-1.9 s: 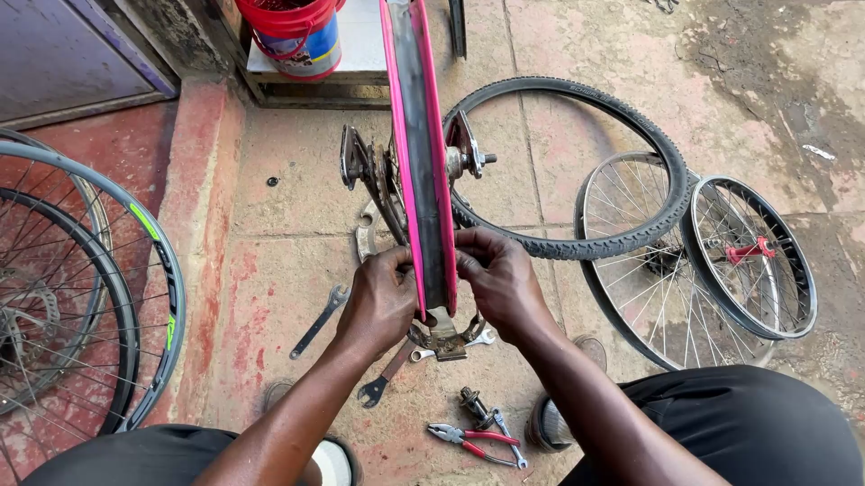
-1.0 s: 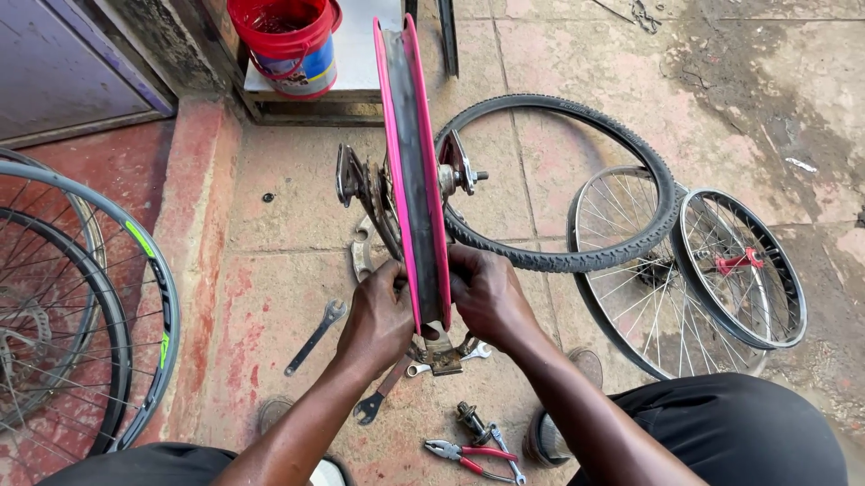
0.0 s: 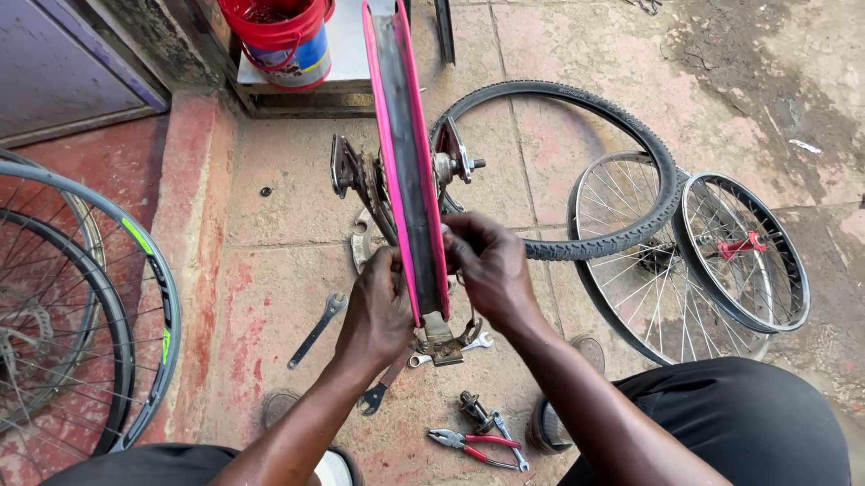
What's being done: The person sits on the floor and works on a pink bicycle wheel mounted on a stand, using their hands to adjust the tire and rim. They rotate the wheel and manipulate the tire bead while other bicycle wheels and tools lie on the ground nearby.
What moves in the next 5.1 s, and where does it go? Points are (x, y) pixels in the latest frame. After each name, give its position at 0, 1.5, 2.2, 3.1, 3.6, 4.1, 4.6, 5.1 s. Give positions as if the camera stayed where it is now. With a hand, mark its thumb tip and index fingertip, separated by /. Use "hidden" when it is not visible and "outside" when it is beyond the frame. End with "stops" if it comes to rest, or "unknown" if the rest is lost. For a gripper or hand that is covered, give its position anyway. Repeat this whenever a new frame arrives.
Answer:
pink bicycle wheel: (407, 159) (417, 156) (426, 159) (426, 158) (431, 158) (427, 160) (421, 160) (418, 160)
left hand: (414, 264)/(416, 270) (362, 228)/(382, 234) (363, 218)/(403, 244) (389, 233)/(414, 232) (380, 230)/(405, 246) (405, 235)/(419, 256) (402, 245)/(405, 261) (383, 223)/(414, 252)
right hand: (447, 236)/(434, 226) (418, 335)/(444, 303) (460, 315)/(481, 293) (451, 312)/(486, 295) (450, 313)/(485, 296) (431, 341)/(480, 311) (435, 330)/(482, 314) (455, 333)/(485, 311)

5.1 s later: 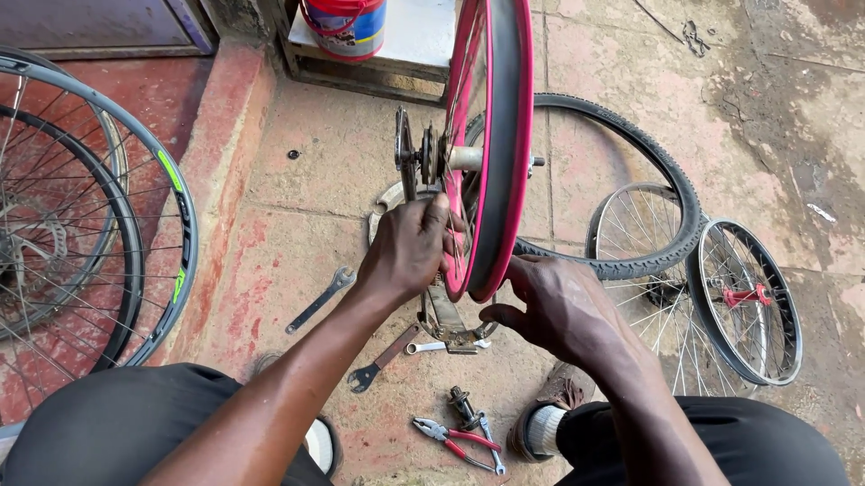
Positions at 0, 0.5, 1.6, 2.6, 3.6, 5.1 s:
left hand: (441, 201)/(461, 236) (436, 175)/(473, 161) (454, 211)/(456, 215) (448, 232)/(449, 233) (454, 248)/(454, 249) (455, 233)/(454, 239)
right hand: (490, 322)/(525, 305) (487, 316)/(524, 302) (487, 304)/(510, 292) (486, 248)/(479, 245) (481, 246)/(484, 244) (456, 256)/(472, 256)

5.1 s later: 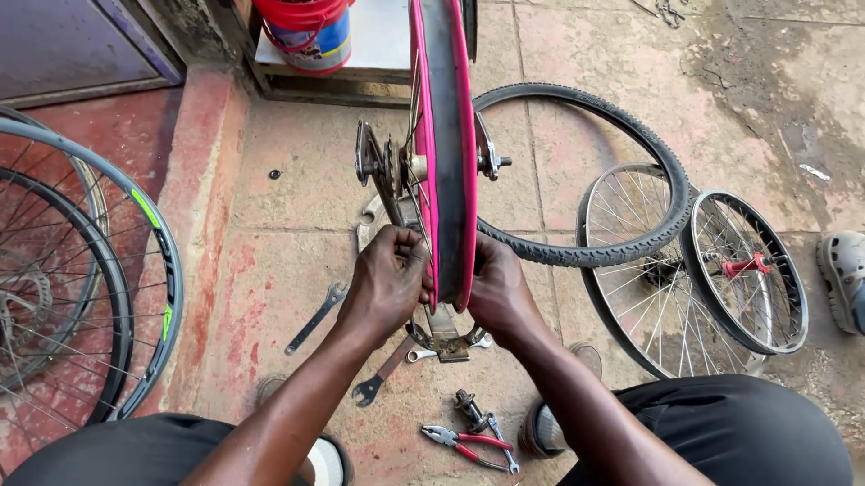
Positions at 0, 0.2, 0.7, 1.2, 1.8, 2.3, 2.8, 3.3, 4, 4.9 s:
left hand: (417, 245)/(420, 250) (426, 257)/(428, 254) (428, 306)/(427, 285) (439, 302)/(434, 298) (400, 256)/(410, 246) (421, 260)/(417, 243) (394, 229)/(397, 208) (399, 237)/(398, 214) (408, 228)/(423, 230) (421, 237)/(425, 254)
right hand: (417, 270)/(433, 268) (423, 268)/(434, 273) (440, 252)/(440, 260) (435, 256)/(438, 261) (442, 272)/(448, 270) (451, 273)/(461, 275) (467, 276)/(469, 275) (467, 277)/(465, 276) (445, 275)/(447, 251) (434, 262)/(433, 247)

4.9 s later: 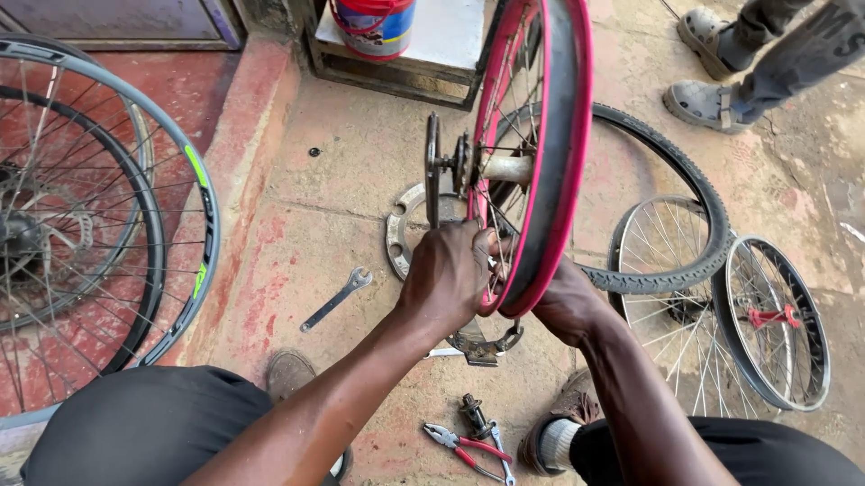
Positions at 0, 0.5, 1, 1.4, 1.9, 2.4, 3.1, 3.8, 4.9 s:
pink bicycle wheel: (530, 159) (532, 160) (532, 156) (531, 157) (535, 155) (547, 153) (497, 155) (506, 155) (503, 151)
left hand: (490, 229)/(483, 247) (492, 235)/(488, 263) (469, 243)/(487, 251) (458, 235)/(465, 221) (467, 245)/(467, 239) (472, 248)/(473, 255) (475, 253)/(483, 268) (477, 259)/(484, 278) (465, 238)/(469, 233)
right hand: (496, 256)/(492, 241) (502, 252)/(501, 238) (505, 253)/(506, 239) (500, 256)/(503, 243) (498, 258)/(503, 245) (500, 260)/(509, 240) (504, 260)/(501, 242) (507, 262)/(505, 248) (512, 259)/(508, 258)

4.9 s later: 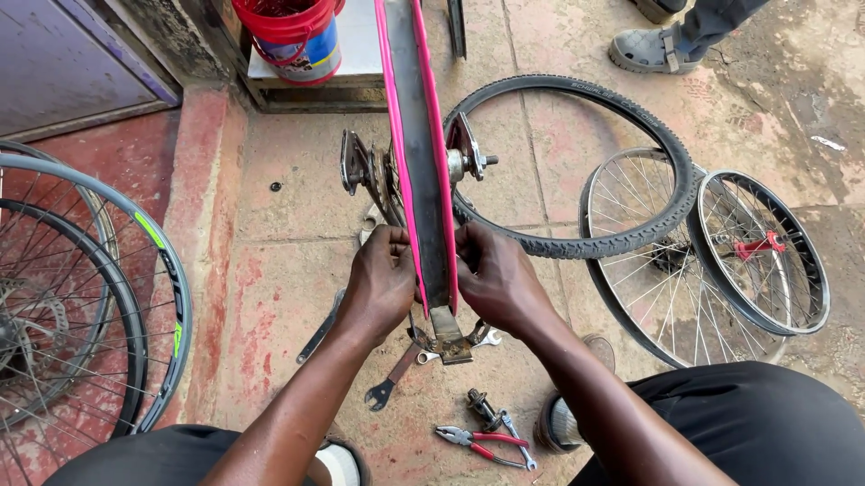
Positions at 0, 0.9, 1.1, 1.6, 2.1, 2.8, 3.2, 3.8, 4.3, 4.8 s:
left hand: (401, 251)/(408, 244) (418, 249)/(416, 247) (423, 245)/(426, 258) (393, 234)/(411, 253) (384, 222)/(397, 225) (349, 223)/(408, 248) (401, 234)/(414, 256) (410, 248)/(421, 241) (399, 223)/(395, 224) (404, 236)/(419, 245)
right hand: (451, 261)/(449, 261) (461, 265)/(459, 261) (461, 263)/(455, 255) (457, 259)/(447, 250) (462, 250)/(452, 240) (465, 249)/(453, 241) (462, 253)/(451, 245) stops

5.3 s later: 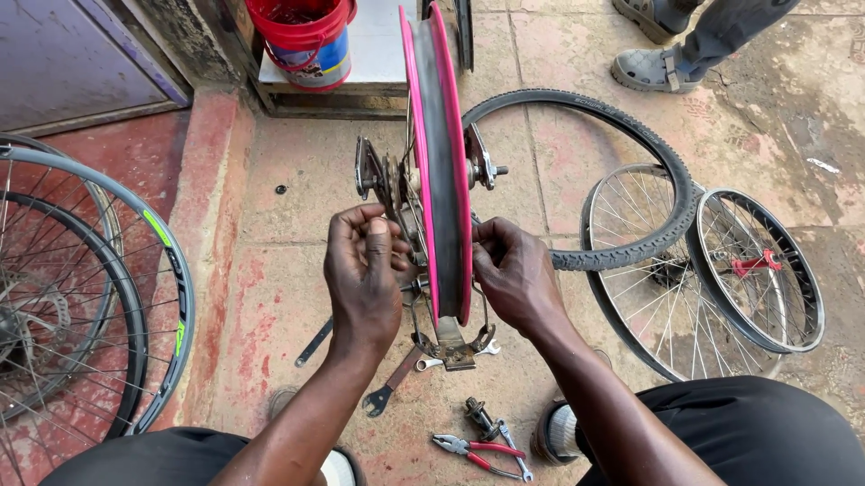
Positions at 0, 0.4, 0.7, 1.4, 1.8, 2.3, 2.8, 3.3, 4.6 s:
left hand: (377, 222)/(386, 214) (391, 234)/(430, 250) (395, 235)/(412, 238) (416, 234)/(436, 250) (429, 247)/(448, 270) (385, 238)/(395, 236) (390, 226)/(412, 232) (396, 226)/(425, 263) (392, 222)/(414, 233)

